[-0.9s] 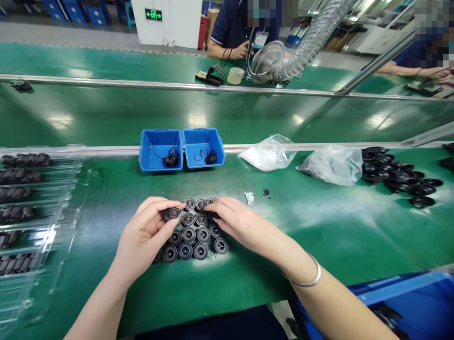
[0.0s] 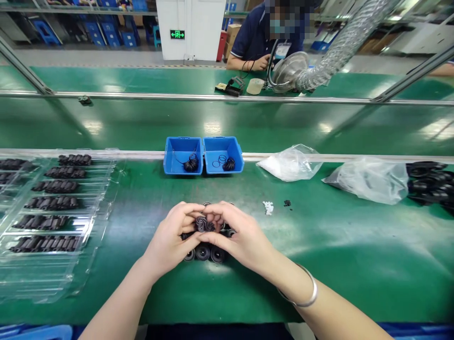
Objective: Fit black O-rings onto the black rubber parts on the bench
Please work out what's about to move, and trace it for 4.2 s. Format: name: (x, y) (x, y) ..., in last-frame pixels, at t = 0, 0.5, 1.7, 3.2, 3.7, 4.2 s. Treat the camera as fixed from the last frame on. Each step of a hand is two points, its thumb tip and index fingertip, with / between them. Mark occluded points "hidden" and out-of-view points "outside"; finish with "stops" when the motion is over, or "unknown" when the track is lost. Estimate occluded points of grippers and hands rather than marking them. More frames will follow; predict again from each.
round black rubber part: (201, 223) (163, 196) (173, 207) hidden hidden hidden
round black rubber part: hidden (181, 236) (200, 220) (210, 222) (210, 235) (210, 236)
left hand: (203, 233)/(204, 210) (169, 201)/(164, 192) (180, 210)/(179, 200) unknown
right hand: (200, 235)/(201, 214) (183, 243)/(168, 235) (201, 225)/(193, 218) (216, 225)/(207, 213) (210, 240)/(198, 232) (210, 241)/(199, 233)

